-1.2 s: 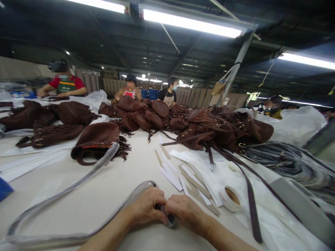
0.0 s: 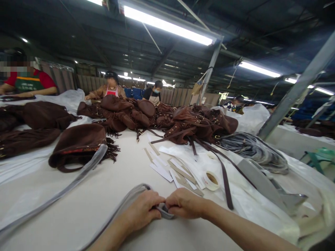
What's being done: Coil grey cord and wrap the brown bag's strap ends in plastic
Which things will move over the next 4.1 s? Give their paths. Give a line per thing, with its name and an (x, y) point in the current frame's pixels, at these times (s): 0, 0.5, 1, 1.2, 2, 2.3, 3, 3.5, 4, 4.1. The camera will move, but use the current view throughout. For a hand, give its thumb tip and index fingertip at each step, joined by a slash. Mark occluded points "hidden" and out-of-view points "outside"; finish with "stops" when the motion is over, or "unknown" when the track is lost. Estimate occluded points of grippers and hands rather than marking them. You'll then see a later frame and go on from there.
grey plastic-wrapped strap: (115, 215) (116, 214) (121, 214) (124, 213) (133, 201) (133, 206) (134, 213) (133, 220) (124, 225) (163, 196)
left hand: (162, 213)/(165, 213) (162, 212)/(161, 213) (164, 215)/(163, 215) (168, 214)/(166, 211) (173, 215)/(174, 213) (173, 211)/(174, 209) (166, 215)/(171, 208) (164, 208)/(167, 207) (159, 207)/(163, 208) (159, 208)/(164, 207)
right hand: (171, 213)/(170, 217) (169, 216)/(170, 214) (173, 219)/(178, 219) (173, 219)/(178, 219) (180, 211)/(185, 215) (180, 201)/(181, 206) (175, 212)/(173, 208) (175, 206)/(173, 206) (172, 203)/(169, 204) (170, 205)/(167, 203)

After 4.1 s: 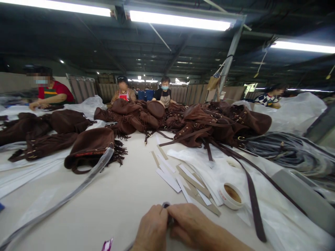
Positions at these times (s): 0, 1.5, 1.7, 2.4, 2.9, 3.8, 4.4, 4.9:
grey plastic-wrapped strap: (165, 208) (171, 214) (170, 212) (170, 209) (170, 213) (170, 211) (170, 214) (171, 215)
left hand: (161, 222)/(167, 221) (165, 225)/(169, 223) (163, 221)/(167, 221) (164, 219)/(166, 221) (167, 228)/(170, 227) stops
right hand: (173, 221)/(170, 218) (174, 225)/(173, 223) (173, 219)/(172, 216) (173, 226)/(176, 223) (173, 227)/(174, 229) (177, 225)/(174, 225) (176, 228)/(175, 229) (176, 230)/(177, 231)

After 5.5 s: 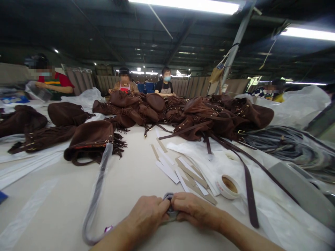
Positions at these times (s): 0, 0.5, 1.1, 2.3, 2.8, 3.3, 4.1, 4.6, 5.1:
grey plastic-wrapped strap: (170, 206) (170, 202) (169, 199) (177, 203) (179, 203) (180, 211) (170, 199) (163, 189) (159, 189)
left hand: (165, 217)/(168, 211) (170, 216)/(174, 217) (166, 216)/(170, 210) (164, 205)/(169, 209) (169, 215)/(175, 209) unknown
right hand: (177, 217)/(177, 220) (179, 214)/(173, 214) (175, 211)/(176, 215) (183, 218)/(184, 219) (190, 219)/(188, 219) (188, 225)/(188, 230) (176, 207)/(176, 213) unknown

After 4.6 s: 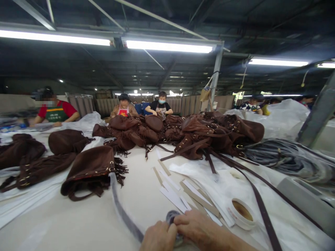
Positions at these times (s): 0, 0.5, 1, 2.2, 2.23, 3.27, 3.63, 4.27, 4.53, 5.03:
grey plastic-wrapped strap: (173, 223) (168, 223) (164, 223) (160, 216) (160, 216) (161, 217) (156, 218) (153, 211) (151, 215) (145, 202)
brown fringed bag: (91, 171) (91, 171) (91, 171) (91, 171) (91, 171) (91, 171) (91, 171) (95, 178) stops
left hand: (168, 238)/(172, 236) (166, 238)/(162, 236) (159, 239)/(159, 234) (158, 232)/(159, 231) (159, 232)/(159, 232) (158, 234)/(160, 232) (150, 234)/(157, 226) (150, 224)/(151, 224) (144, 230)/(149, 221) (142, 216)/(142, 215)

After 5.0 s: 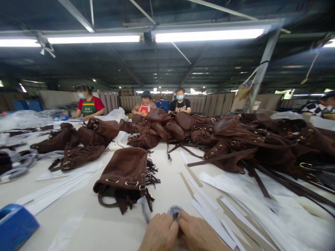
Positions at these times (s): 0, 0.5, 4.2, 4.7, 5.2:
brown fringed bag: (124, 174) (124, 173) (123, 183) stops
cardboard strip: hidden (205, 210) (205, 210) (231, 237) (219, 226)
left hand: (172, 232)/(173, 231) (166, 224)/(164, 225) unknown
right hand: (185, 237)/(181, 232) (178, 233)/(176, 230) (219, 231)/(207, 227) outside/(244, 250) (222, 240)/outside

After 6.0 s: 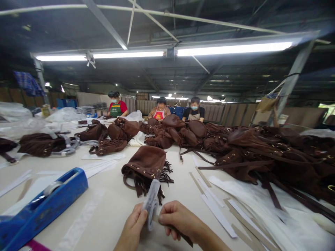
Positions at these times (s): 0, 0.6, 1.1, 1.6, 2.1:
grey plastic-wrapped strap: (151, 203) (150, 205) (146, 201) (150, 204) (141, 208)
cardboard strip: (174, 228) (158, 221) (143, 214) (139, 206) (139, 207)
left hand: (147, 209)/(152, 206) (148, 210)/(151, 212) (142, 208)/(144, 216) (146, 213)/(146, 221) (148, 219)/(149, 216)
right hand: (162, 221)/(162, 224) (152, 225)/(149, 219) (149, 222)/(148, 218) unknown

